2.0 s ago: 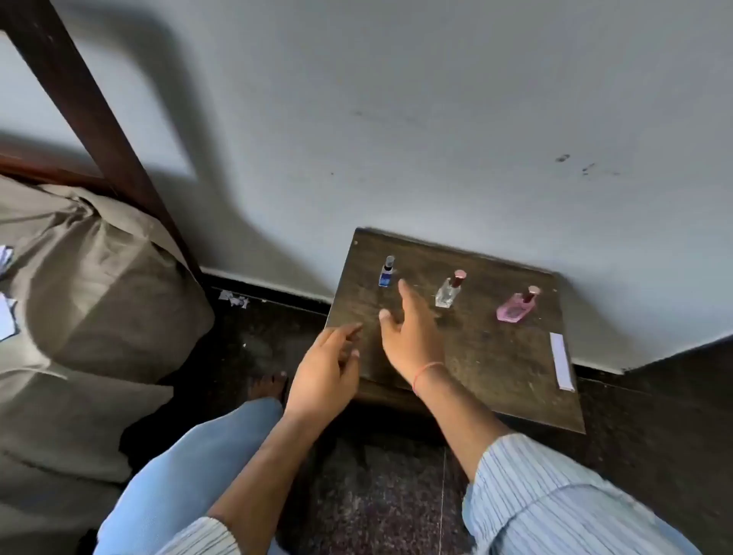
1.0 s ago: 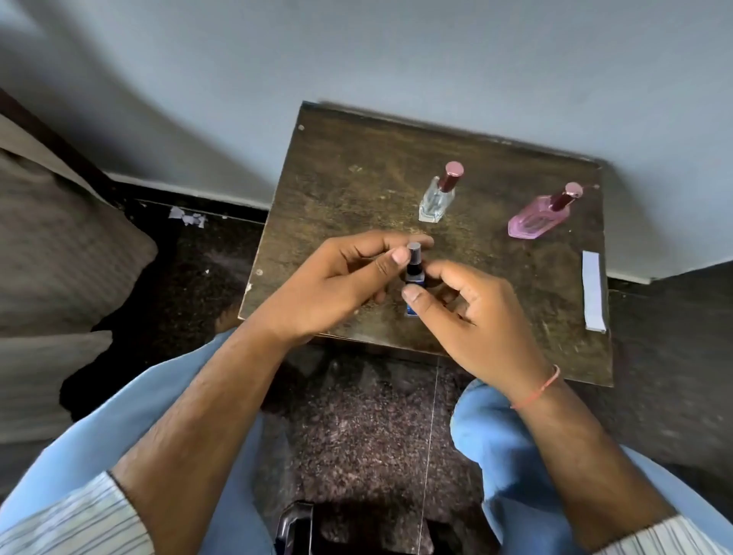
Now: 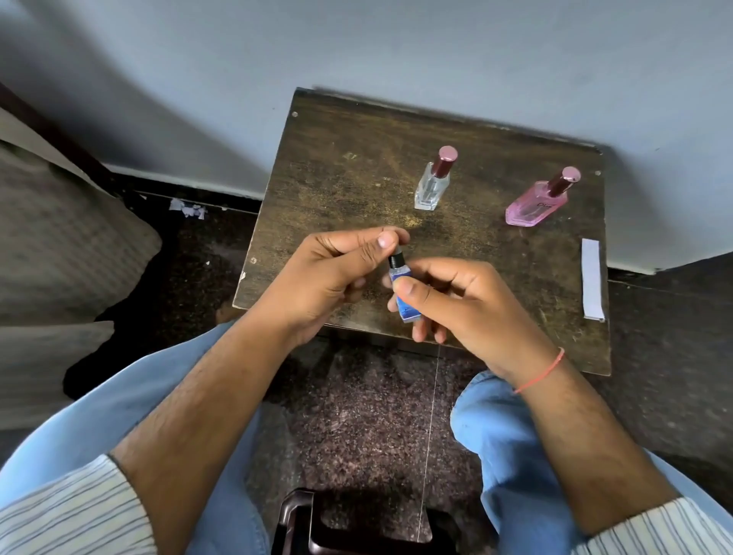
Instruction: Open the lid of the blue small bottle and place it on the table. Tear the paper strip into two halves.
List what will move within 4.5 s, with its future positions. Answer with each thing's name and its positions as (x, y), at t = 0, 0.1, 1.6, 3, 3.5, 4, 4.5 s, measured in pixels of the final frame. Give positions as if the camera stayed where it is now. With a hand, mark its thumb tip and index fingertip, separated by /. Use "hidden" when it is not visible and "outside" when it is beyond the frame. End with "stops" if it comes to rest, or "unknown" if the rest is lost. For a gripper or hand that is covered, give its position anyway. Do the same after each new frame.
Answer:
small blue spray bottle: (404, 291) (401, 292) (438, 265) (451, 256) stops
small clear bottle cap: (393, 245) (390, 246) (367, 258) hidden hidden hidden hidden
bunch of white paper strips: (592, 278) (592, 278) (592, 278) (522, 226) (462, 254) (450, 263) (449, 268)
left hand: (384, 246)/(402, 247) (382, 245)/(401, 248) (378, 264)/(376, 229) (417, 241)/(424, 232) (431, 260)/(445, 244) (425, 267)/(443, 246) (419, 255)/(434, 237)
right hand: (403, 283)/(391, 283) (403, 284)/(387, 286) (436, 280)/(439, 240) (512, 254)/(532, 219) (468, 280)/(467, 243) (454, 286)/(450, 246) (447, 290)/(447, 247)

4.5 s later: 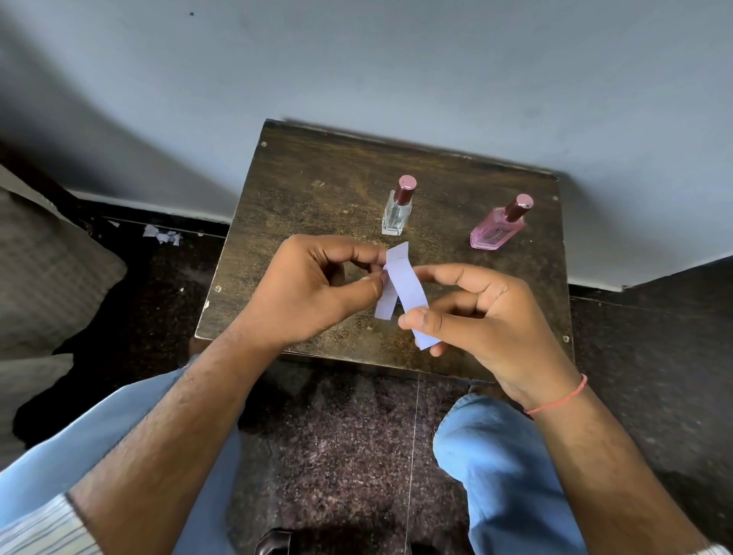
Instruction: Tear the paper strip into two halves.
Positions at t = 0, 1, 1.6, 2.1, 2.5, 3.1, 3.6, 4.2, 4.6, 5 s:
bunch of white paper strips: (409, 294) (409, 339) (418, 330) (427, 321) (435, 313) (435, 323) (434, 335) (437, 334) (432, 335) (430, 336)
left hand: (382, 281)/(394, 263) (393, 297)/(410, 288) (395, 316)/(402, 309) (385, 314)/(407, 299) (404, 295)/(427, 300) (402, 313)/(429, 303) (400, 320)/(417, 308) (397, 317)/(417, 304) (392, 331)/(408, 290) (394, 323)/(406, 300)
right hand: (407, 316)/(407, 274) (416, 311)/(421, 280) (425, 304)/(428, 273) (434, 292)/(435, 263) (452, 287)/(452, 258) (449, 294)/(444, 262) (445, 304)/(441, 269) (448, 303)/(443, 269) (444, 305)/(444, 270) (429, 310)/(438, 272)

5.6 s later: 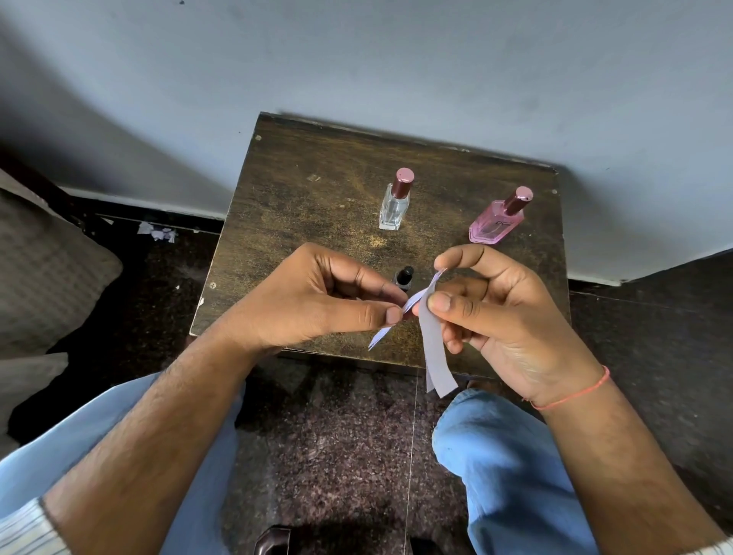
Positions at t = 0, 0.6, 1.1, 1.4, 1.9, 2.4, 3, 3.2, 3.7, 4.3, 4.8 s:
bunch of white paper strips: (432, 334) (430, 336) (409, 300) (411, 288) (413, 286) (411, 282) (412, 277) (415, 275) (411, 281) (404, 284) (404, 289)
left hand: (389, 318)/(402, 296) (399, 320)/(404, 302) (379, 299)/(398, 278) (378, 293)/(398, 269) (386, 295)/(404, 269) (383, 290)/(398, 264) (378, 287)/(395, 266) (382, 286)/(396, 266) (391, 279)/(410, 268) (396, 293)/(397, 262) (391, 281)/(401, 233)
right hand: (439, 305)/(435, 267) (437, 309)/(420, 276) (407, 319)/(410, 271) (365, 345)/(391, 273) (375, 338)/(397, 273) (379, 333)/(401, 265) (398, 323)/(411, 257) (402, 322)/(411, 256) (403, 312)/(399, 256) (417, 290)/(404, 258) (419, 294)/(406, 255)

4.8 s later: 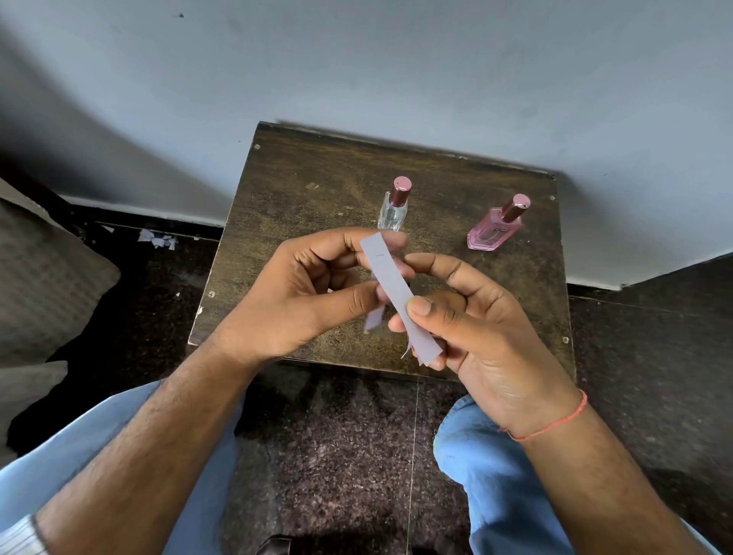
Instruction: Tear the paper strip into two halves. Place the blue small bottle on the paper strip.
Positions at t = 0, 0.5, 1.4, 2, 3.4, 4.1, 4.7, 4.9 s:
small blue spray bottle: (400, 295) (400, 295) (400, 295) (400, 295) (442, 276) (449, 283) (467, 290) (448, 298)
bunch of white paper strips: (401, 299) (391, 333) (445, 324) (544, 316) stops
single white paper strip: hidden hidden (326, 219) (342, 263) (366, 283) (367, 287) (386, 309) (387, 311)
left hand: (389, 290)/(399, 242) (375, 286)/(390, 258) (328, 237)/(330, 215) (349, 248)/(360, 229) (360, 290)/(354, 224) (366, 284)/(378, 259) (384, 305)/(401, 260) (384, 307)/(404, 265)
right hand: (417, 304)/(403, 264) (396, 302)/(388, 312) (454, 290)/(441, 295) (549, 299)/(547, 302) (441, 279)/(433, 274) (441, 255)/(430, 265) (438, 251)/(451, 310) (418, 270)/(430, 295)

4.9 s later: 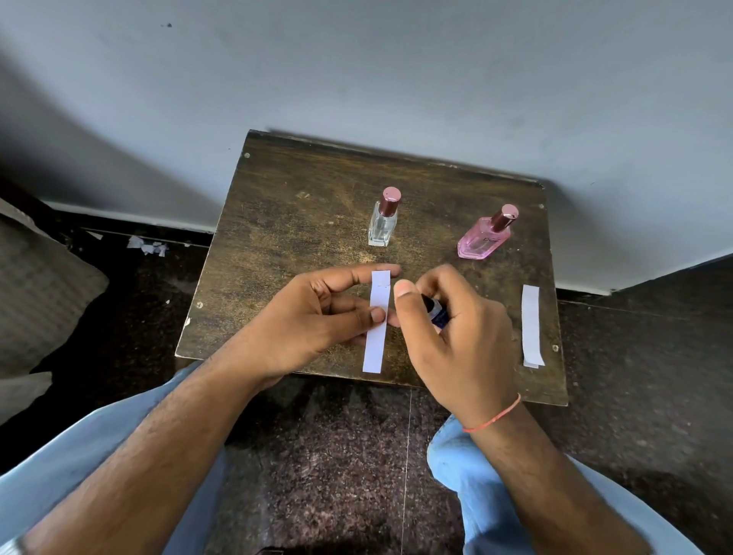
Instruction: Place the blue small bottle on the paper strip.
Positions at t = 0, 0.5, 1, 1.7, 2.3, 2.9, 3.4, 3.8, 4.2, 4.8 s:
small blue spray bottle: (435, 311) (442, 305) (440, 308) (412, 300) (377, 285) (403, 258) (336, 247) (315, 239) (300, 240) (291, 247)
small clear bottle cap: (316, 297) (316, 297) (316, 297) (316, 297) (316, 297) (316, 297) (255, 251) (225, 252) stops
single white paper strip: (377, 322) (376, 326) (378, 331) (360, 325) (311, 311) (348, 272) (294, 286) (278, 273) (281, 269) (280, 277)
left hand: (374, 318)/(394, 275) (377, 322)/(397, 280) (378, 327)/(400, 283) (359, 324)/(380, 277) (312, 308)/(328, 261) (308, 313)/(306, 264) (258, 253)/(258, 236) (228, 251)/(227, 239) (224, 257)/(226, 244) (230, 257)/(230, 244)
right hand: (407, 281)/(419, 306) (417, 274)/(425, 265) (412, 276)/(424, 263) (389, 273)/(394, 260) (340, 286)/(336, 289) (361, 268)/(368, 272) (304, 277)/(329, 275) (290, 239)/(292, 247) (292, 235)/(310, 246) (281, 235)/(288, 228)

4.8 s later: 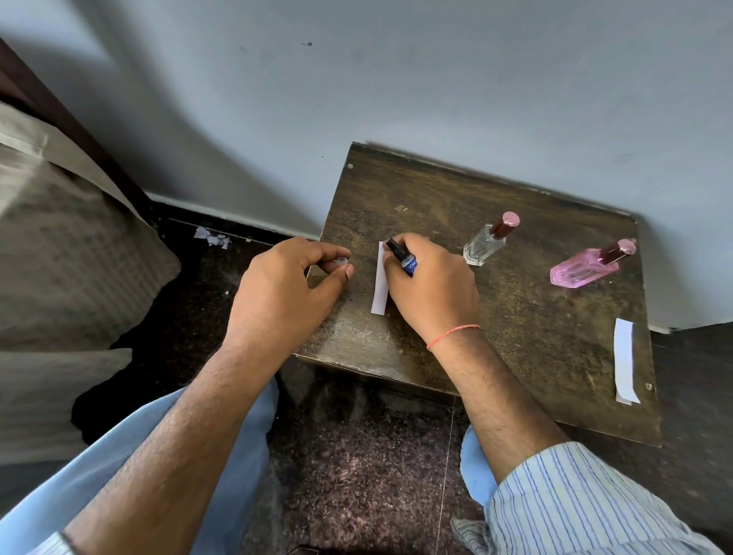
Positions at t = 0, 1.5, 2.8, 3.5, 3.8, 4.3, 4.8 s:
small blue spray bottle: (404, 260) (422, 281) (447, 267) (404, 242) (398, 246) (390, 246) (391, 247)
small clear bottle cap: (341, 262) (398, 259) (430, 248) (401, 212) (406, 225) (398, 227) (400, 230)
left hand: (348, 264)/(348, 251) (394, 259)/(397, 249) (375, 289)/(384, 265) (378, 305)/(388, 275) (375, 306)/(387, 273) (374, 307)/(386, 277) (374, 308)/(388, 282)
right hand: (389, 246)/(393, 240) (398, 274)/(405, 261) (448, 277)/(424, 263) (408, 248)/(411, 218) (404, 256)/(404, 231) stops

